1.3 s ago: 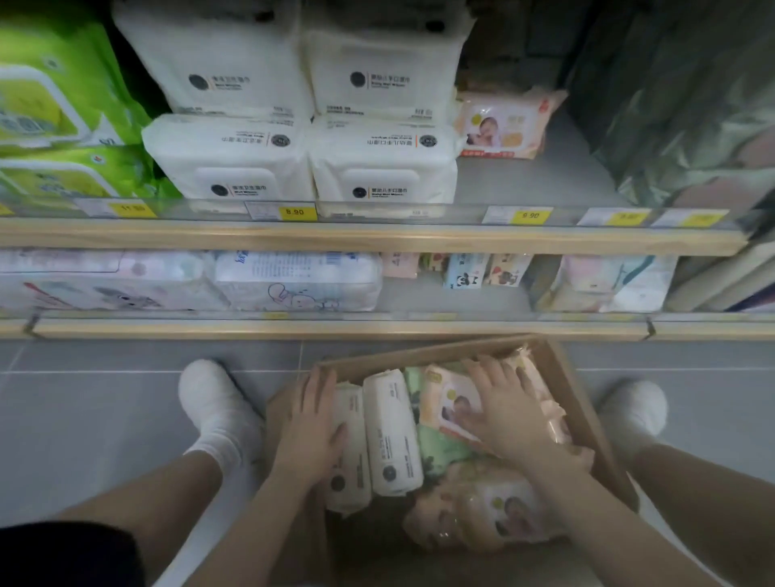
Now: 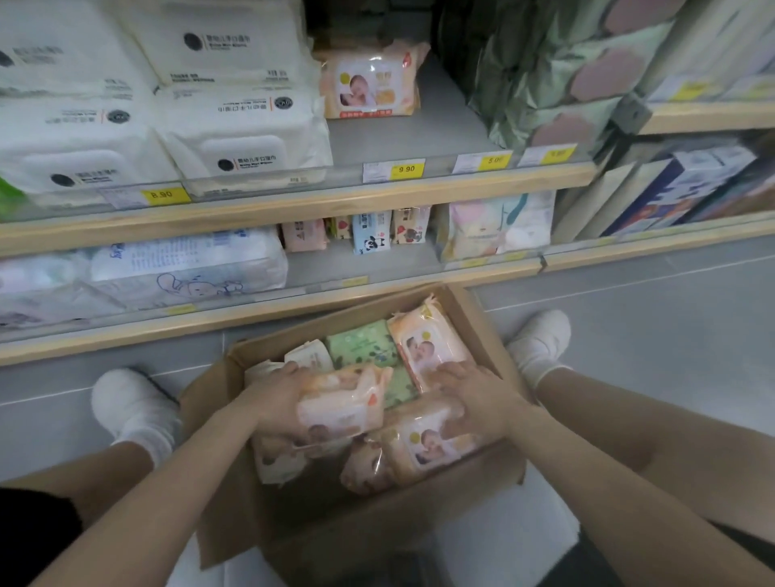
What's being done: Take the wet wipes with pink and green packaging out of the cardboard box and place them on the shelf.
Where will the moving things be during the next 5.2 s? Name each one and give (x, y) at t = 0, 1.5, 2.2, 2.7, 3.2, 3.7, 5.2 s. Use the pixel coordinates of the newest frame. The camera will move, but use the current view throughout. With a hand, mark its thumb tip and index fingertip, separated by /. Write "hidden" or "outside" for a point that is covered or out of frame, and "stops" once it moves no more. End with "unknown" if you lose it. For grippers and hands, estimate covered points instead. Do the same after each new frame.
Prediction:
orange baby wipes pack: (337, 405) (260, 196) (269, 180) (276, 178) (352, 224) (389, 106) (394, 142)
orange baby wipes pack: (430, 438) (401, 89) (385, 102) (374, 87) (378, 75) stops
left hand: (327, 440)/(317, 376) (243, 231)/(230, 171) (254, 208)/(242, 158) (259, 207)/(248, 157) (351, 243)/(343, 180) (294, 126)/(289, 89) (415, 123)/(377, 57)
right hand: (439, 429)/(426, 370) (424, 120)/(442, 55) (375, 122)/(362, 68) (322, 100)/(329, 51) (369, 246)/(340, 176) (424, 119)/(391, 57) (419, 87)/(424, 70)

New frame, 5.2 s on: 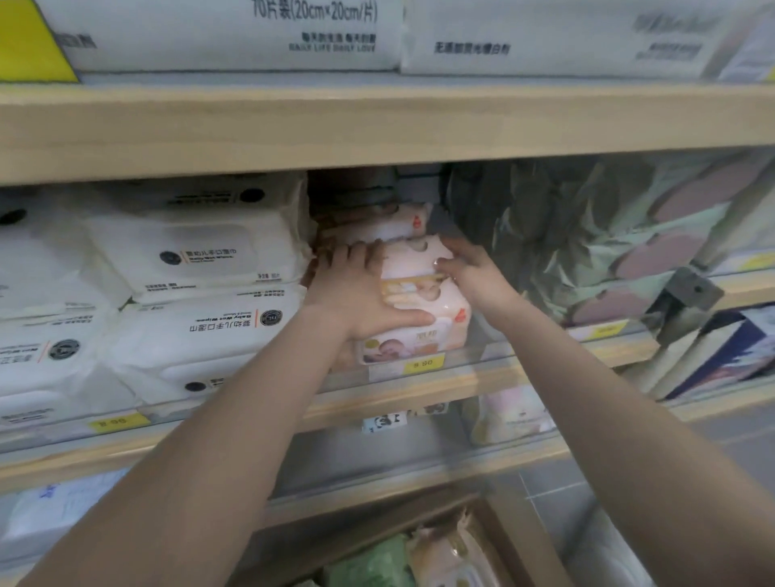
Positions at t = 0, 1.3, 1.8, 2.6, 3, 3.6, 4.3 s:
orange baby wipes pack: (406, 324) (385, 329) stops
orange baby wipes pack: (454, 557) (454, 557) outside (506, 574) outside outside (504, 364)
green leaf-print wipes pack: outside outside outside outside outside outside (246, 556)
left hand: (430, 319)/(383, 241) outside outside outside outside outside outside/(250, 444)
right hand: (431, 267)/(436, 245) outside/(484, 551) outside outside/(545, 535) outside/(615, 545) outside/(609, 544) (520, 442)/(539, 319)

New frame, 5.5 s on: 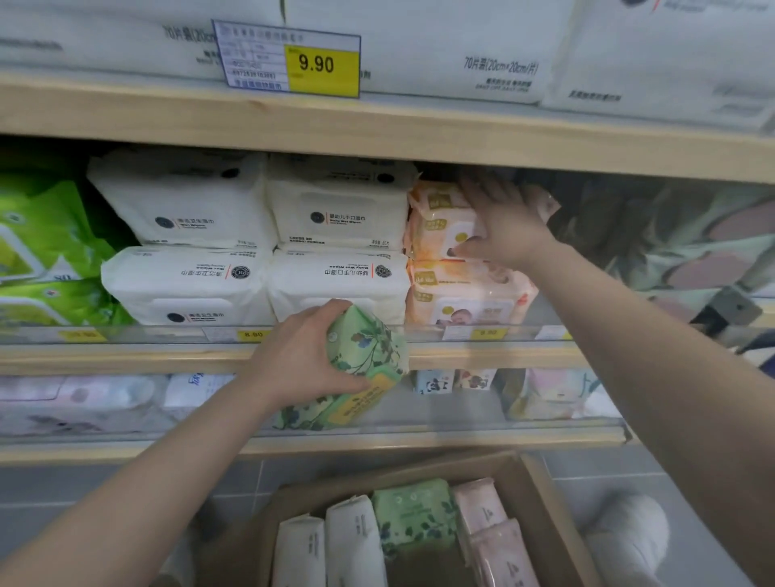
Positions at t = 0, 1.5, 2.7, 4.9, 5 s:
green leaf-print wipes pack: (349, 369) (532, 455) (550, 290) (573, 302) (573, 302)
left hand: (375, 386)/(356, 304) (544, 495)/(496, 391) (514, 338)/(511, 286) outside/(379, 536) outside/(377, 540)
right hand: (455, 249)/(464, 172) (551, 489)/(543, 353) (567, 317)/(544, 254) outside/(505, 568) outside/(477, 573)

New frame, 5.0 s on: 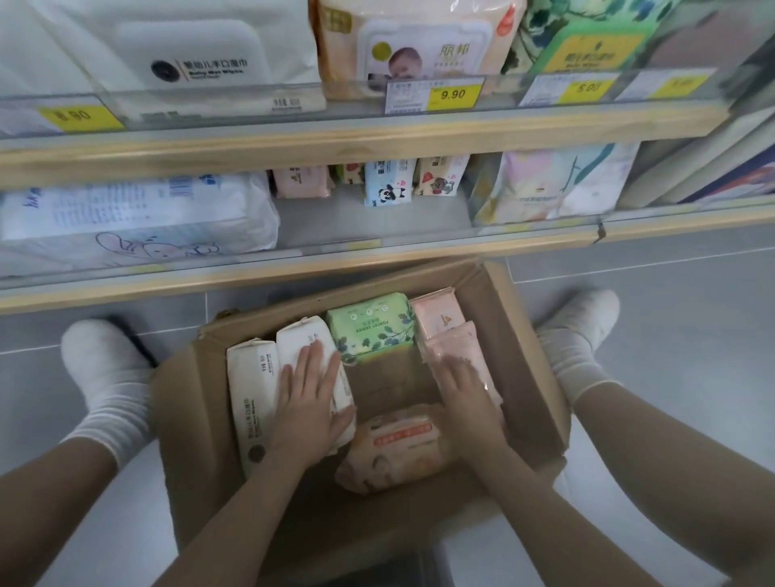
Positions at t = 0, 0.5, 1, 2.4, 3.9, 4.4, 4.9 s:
orange baby wipes pack: (397, 449) (389, 453) (402, 487) (568, 357) (541, 99) outside outside
green leaf-print wipes pack: (371, 327) (371, 327) (371, 327) (385, 319) (291, 210) (232, 162) (264, 185)
left hand: (352, 401)/(332, 351) (339, 422)/(325, 372) (347, 409)/(320, 368) (420, 361)/(404, 307) (277, 308)/(246, 142) (188, 220)/(126, 38) (221, 244)/(178, 59)
right hand: (433, 407)/(432, 367) (394, 471)/(380, 421) (409, 480)/(390, 427) (540, 356)/(564, 306) (539, 170)/outside outside outside

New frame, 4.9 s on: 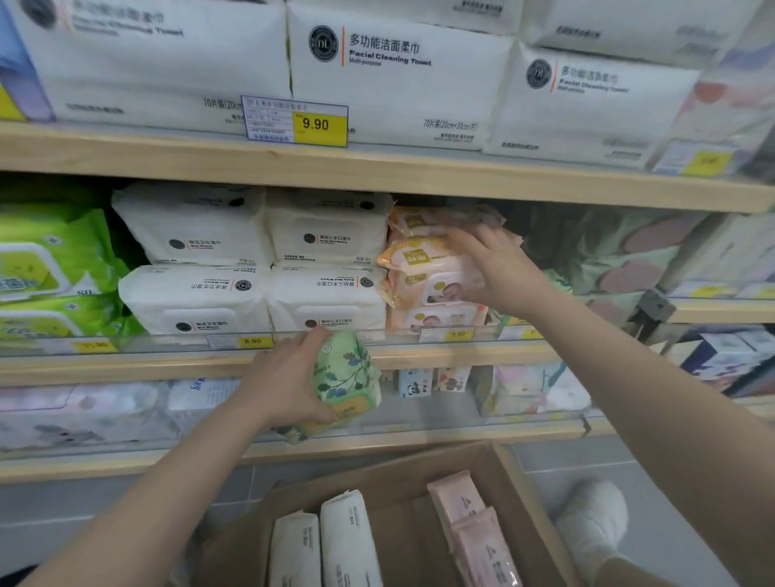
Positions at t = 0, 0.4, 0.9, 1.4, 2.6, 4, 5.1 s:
green leaf-print wipes pack: (339, 381) (394, 415) (459, 449) (516, 447) (555, 270) stops
white wipes pack: (349, 541) (349, 541) (349, 541) (349, 541) (349, 541) (349, 541) (369, 563)
left hand: (337, 415)/(334, 327) (389, 457)/(393, 361) (474, 431)/(398, 364) (529, 482)/(495, 393) (484, 282)/(481, 231) (287, 533)/(265, 488) (311, 568)/(288, 509)
right hand: (454, 291)/(449, 230) (417, 458)/(411, 354) (485, 464)/(490, 406) (535, 489)/(518, 375) (541, 294)/(529, 242) (366, 517)/(367, 466) (350, 584)/(385, 505)

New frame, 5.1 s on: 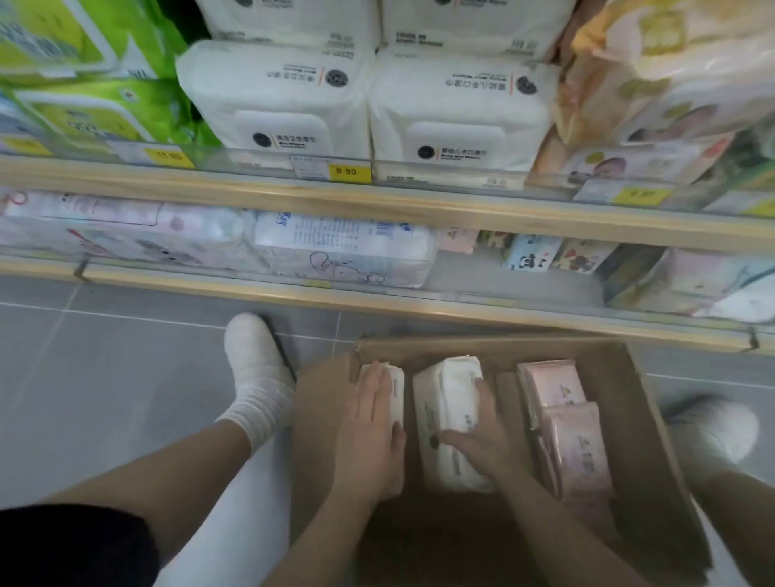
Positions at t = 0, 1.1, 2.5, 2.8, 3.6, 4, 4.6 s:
white wipes pack: (454, 424) (502, 448) (549, 427) (596, 414) outside outside outside
white wipes pack: (381, 426) (381, 426) (415, 429) (428, 429) (110, 263) (127, 265) (202, 274)
left hand: (400, 419)/(381, 364) (507, 475)/(496, 390) (424, 450)/(400, 378) (440, 459)/(428, 351) (132, 297)/(35, 176) (149, 295)/(45, 170) (209, 320)/(153, 191)
right hand: (433, 437)/(477, 377) (527, 443)/(509, 339) (557, 460)/(579, 416) (614, 460)/(626, 380) (275, 51)/outside (264, 33)/outside (257, 227)/(237, 88)

